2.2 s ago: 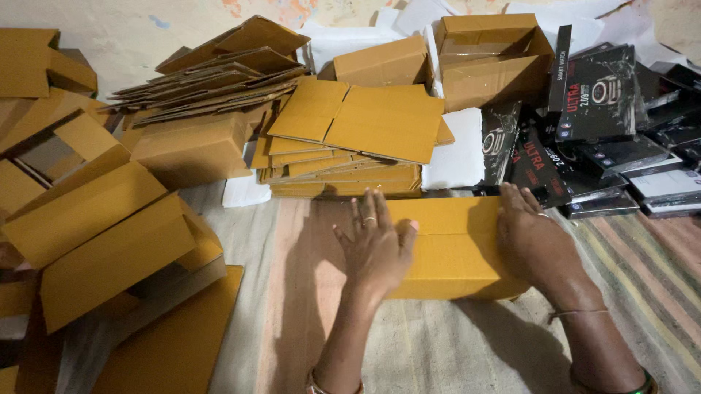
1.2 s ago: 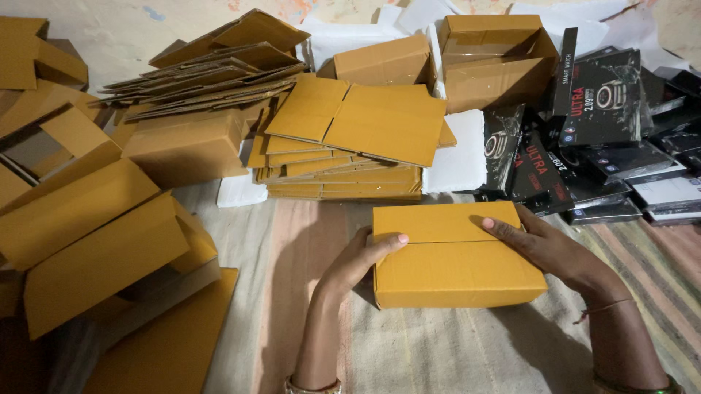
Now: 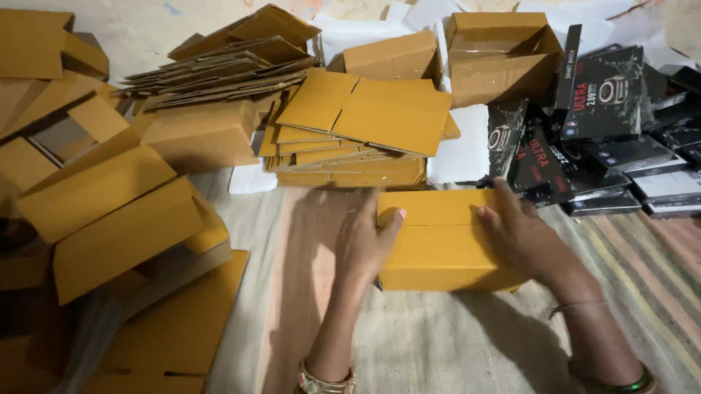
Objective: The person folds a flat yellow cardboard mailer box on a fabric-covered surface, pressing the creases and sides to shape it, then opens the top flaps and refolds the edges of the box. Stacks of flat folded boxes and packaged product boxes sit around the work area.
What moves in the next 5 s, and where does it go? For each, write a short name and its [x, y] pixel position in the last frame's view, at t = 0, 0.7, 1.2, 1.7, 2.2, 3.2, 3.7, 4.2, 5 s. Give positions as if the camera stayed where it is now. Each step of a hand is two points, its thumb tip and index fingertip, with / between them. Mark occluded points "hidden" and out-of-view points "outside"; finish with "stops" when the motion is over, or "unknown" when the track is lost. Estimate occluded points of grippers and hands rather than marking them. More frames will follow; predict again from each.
small yellow cardboard box: [447, 239] [458, 220] [442, 223] [450, 237] [454, 229] [437, 236] stops
left hand: [402, 214]/[375, 192] [401, 230]/[389, 209] [391, 225]/[383, 197] [336, 205]/[371, 217] [376, 225]/[378, 221] [389, 334]/[387, 250] [393, 247]/[384, 251] [389, 253]/[354, 219] [412, 242]/[409, 224]
right hand: [482, 212]/[500, 177] [504, 199]/[496, 170] [488, 204]/[491, 163] [509, 201]/[491, 199] [518, 204]/[498, 189] [496, 259]/[481, 234] [496, 222]/[485, 223] [492, 222]/[494, 188] [467, 222]/[462, 210]

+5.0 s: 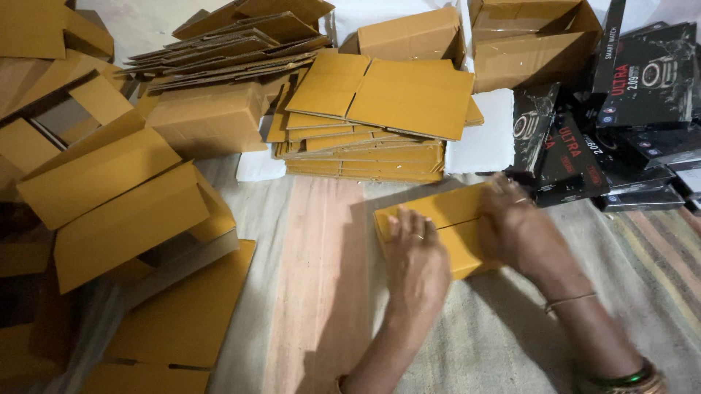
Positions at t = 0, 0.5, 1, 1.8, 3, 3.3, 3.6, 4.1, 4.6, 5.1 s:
left hand: [427, 235]/[423, 216] [427, 230]/[384, 201] [436, 240]/[426, 211] [434, 243]/[421, 204] [408, 222]/[375, 196] [437, 246]/[421, 212] [424, 227]/[395, 197] [417, 229]/[402, 205] [415, 240]/[370, 201] [404, 254]/[372, 203]
right hand: [485, 215]/[480, 202] [483, 205]/[488, 174] [436, 245]/[428, 199] [433, 240]/[424, 200] [484, 201]/[477, 171] [437, 232]/[428, 194] [466, 208]/[460, 179] [426, 237]/[418, 202] [479, 197]/[505, 214] [481, 192]/[478, 203]

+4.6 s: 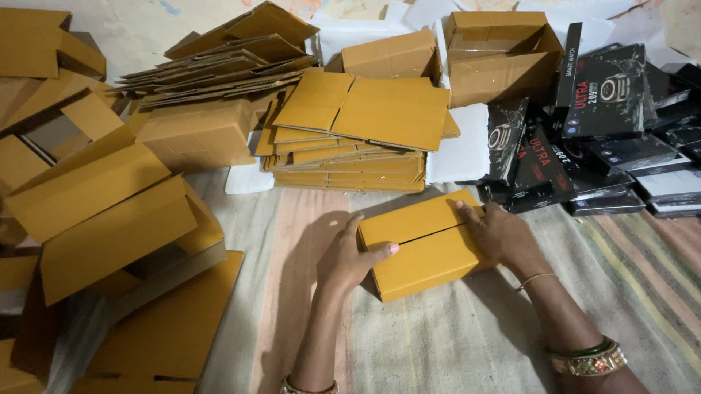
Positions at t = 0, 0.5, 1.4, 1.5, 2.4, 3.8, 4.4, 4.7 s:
small yellow cardboard box: [429, 241] [427, 241] [424, 232] [424, 233] [406, 227] [422, 220] [424, 223] [417, 224]
left hand: [401, 247]/[357, 212] [390, 262]/[359, 213] [380, 259]/[341, 195] [380, 261]/[341, 195] [470, 261]/[447, 172] [390, 231]/[375, 205] [382, 225]/[367, 209] [380, 222]/[364, 208]
right hand: [461, 205]/[487, 222] [462, 200]/[461, 212] [474, 186]/[458, 175] [474, 185]/[458, 175] [460, 186]/[455, 175] [466, 175]/[459, 167] [385, 242]/[376, 206] [442, 187]/[443, 164]

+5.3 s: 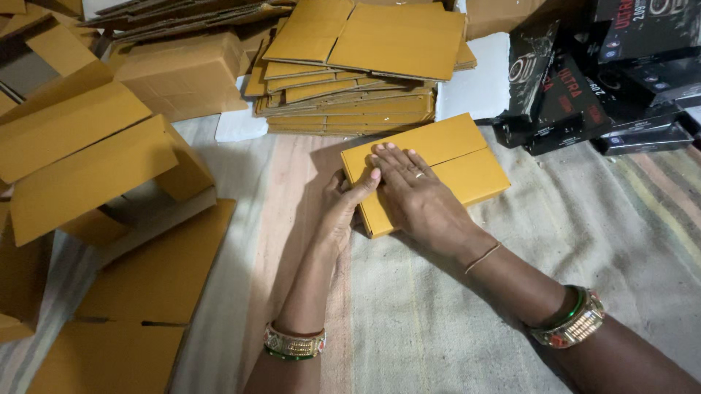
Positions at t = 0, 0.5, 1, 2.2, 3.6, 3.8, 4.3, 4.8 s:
small yellow cardboard box: [425, 173] [427, 173] [473, 165] [488, 179] [481, 181] [470, 170] [433, 163] [419, 163]
left hand: [378, 177]/[363, 168] [382, 172]/[366, 164] [451, 218]/[412, 153] [421, 232]/[404, 169] [421, 220]/[403, 167] [412, 217]/[392, 166] [394, 189]/[347, 136] [476, 195]/[490, 98]
right hand: [388, 216]/[376, 157] [482, 132]/[472, 114] [462, 137]/[443, 134] [414, 188]/[427, 184] [499, 121]/[502, 139] [537, 100]/[508, 121] [511, 109]/[486, 90] [503, 100]/[481, 93]

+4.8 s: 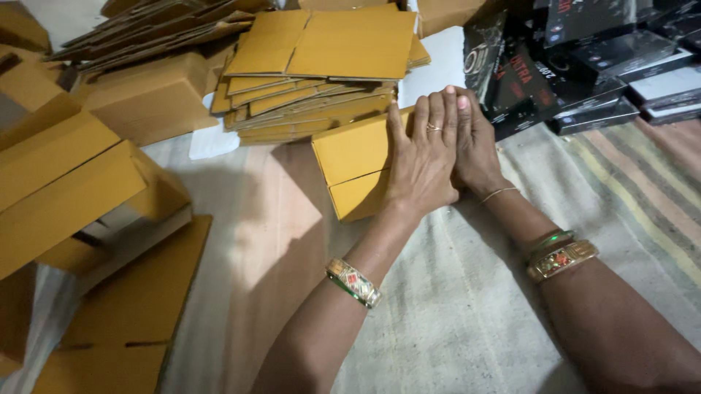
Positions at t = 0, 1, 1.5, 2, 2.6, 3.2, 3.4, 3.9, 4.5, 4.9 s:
small yellow cardboard box: [390, 160] [389, 162] [388, 159] [390, 159] [406, 159] [408, 159] [408, 159] [405, 158] stops
left hand: [449, 185]/[449, 90] [452, 185]/[443, 92] [418, 200]/[384, 111] [393, 206]/[345, 127] [364, 175]/[324, 142] [375, 183]/[363, 160] stops
right hand: [460, 91]/[441, 86] [454, 93]/[440, 86] [451, 98]/[437, 97] [454, 96]/[440, 95] [470, 92]/[447, 95] [420, 132]/[413, 102] [374, 183]/[349, 153] [417, 123]/[412, 106] [405, 153]/[393, 118] [383, 160]/[352, 142]

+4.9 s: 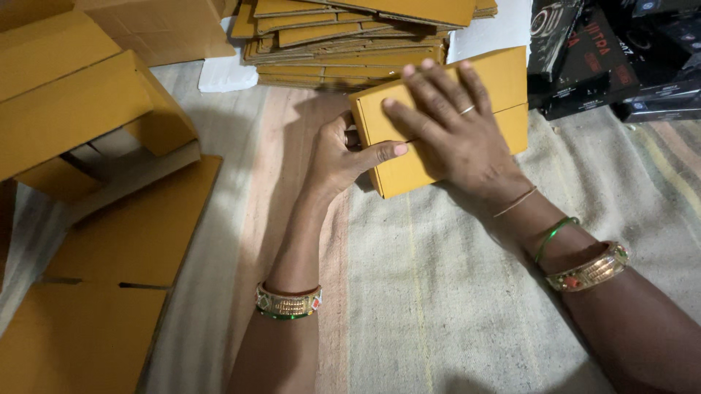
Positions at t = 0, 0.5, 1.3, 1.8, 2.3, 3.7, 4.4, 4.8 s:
small yellow cardboard box: [440, 121] [442, 121] [441, 121] [468, 126] [471, 126] [505, 142] [506, 144] [497, 143]
left hand: [399, 148]/[386, 121] [400, 146]/[387, 122] [400, 148]/[387, 123] [423, 162]/[402, 118] [427, 168]/[400, 120] [446, 184]/[424, 122] [438, 187]/[424, 130] [438, 184]/[420, 123]
right hand: [418, 124]/[388, 98] [504, 66]/[495, 49] [457, 85]/[450, 61] [513, 88]/[488, 73] [464, 91]/[447, 87] [524, 69]/[516, 99] [449, 116]/[445, 127] [522, 71]/[507, 96]

